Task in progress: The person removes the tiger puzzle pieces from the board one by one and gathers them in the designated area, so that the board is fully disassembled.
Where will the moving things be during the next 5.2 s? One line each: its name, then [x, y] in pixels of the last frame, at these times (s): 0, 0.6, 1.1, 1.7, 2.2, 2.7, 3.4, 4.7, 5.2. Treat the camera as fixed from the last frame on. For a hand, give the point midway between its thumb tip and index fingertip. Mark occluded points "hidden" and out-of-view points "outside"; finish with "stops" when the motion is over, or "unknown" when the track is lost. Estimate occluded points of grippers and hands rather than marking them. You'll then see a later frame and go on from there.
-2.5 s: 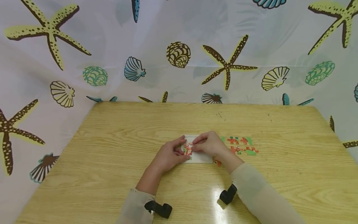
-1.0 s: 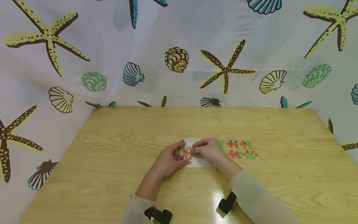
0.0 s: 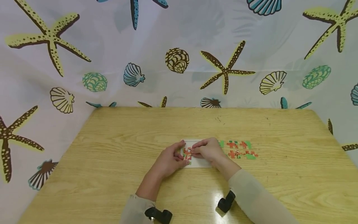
orange tiger-face puzzle piece: [187, 152] [187, 152] [187, 151] [188, 152] [190, 151] [191, 151] [196, 152] [207, 155] [212, 156]
right hand: [181, 144] [181, 145] [180, 145] [179, 144] [182, 143] [184, 145] [188, 146] [198, 149] [203, 149]

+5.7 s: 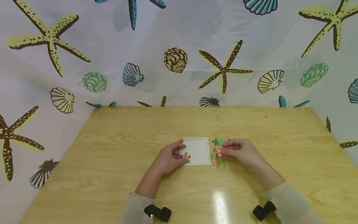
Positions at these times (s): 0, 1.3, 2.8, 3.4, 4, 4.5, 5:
orange tiger-face puzzle piece: [218, 151] [226, 155] [233, 161] [234, 163] stops
right hand: [208, 145] [214, 149] [220, 154] [221, 155] [220, 153] [218, 152] [216, 151]

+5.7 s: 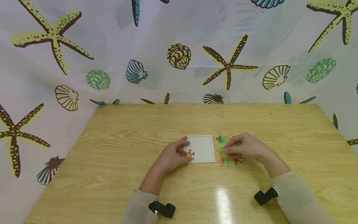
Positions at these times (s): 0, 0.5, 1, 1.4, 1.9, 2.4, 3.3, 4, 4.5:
right hand: [211, 147] [202, 149] [193, 149] [189, 148] [186, 149] [183, 148] [181, 145] [183, 147] [185, 147]

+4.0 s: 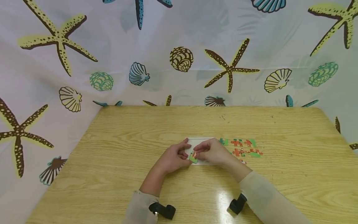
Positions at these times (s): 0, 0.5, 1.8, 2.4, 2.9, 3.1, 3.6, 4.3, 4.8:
green and orange corner puzzle piece: [193, 157] [195, 157] [204, 159] [209, 157] [216, 156] [218, 156] [224, 155] [231, 154] [235, 156]
right hand: [185, 149] [187, 149] [194, 151] [199, 149] [206, 148] [207, 148] [212, 147] [219, 146] [223, 149]

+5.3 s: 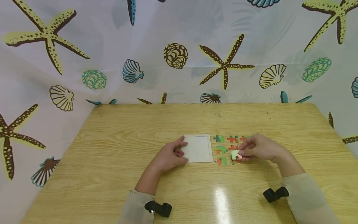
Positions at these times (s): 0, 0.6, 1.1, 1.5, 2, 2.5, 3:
green and orange corner puzzle piece: [237, 155] [242, 154] [246, 153] [249, 157] [249, 159] stops
right hand: [223, 148] [229, 148] [234, 148] [234, 150] [235, 152] stops

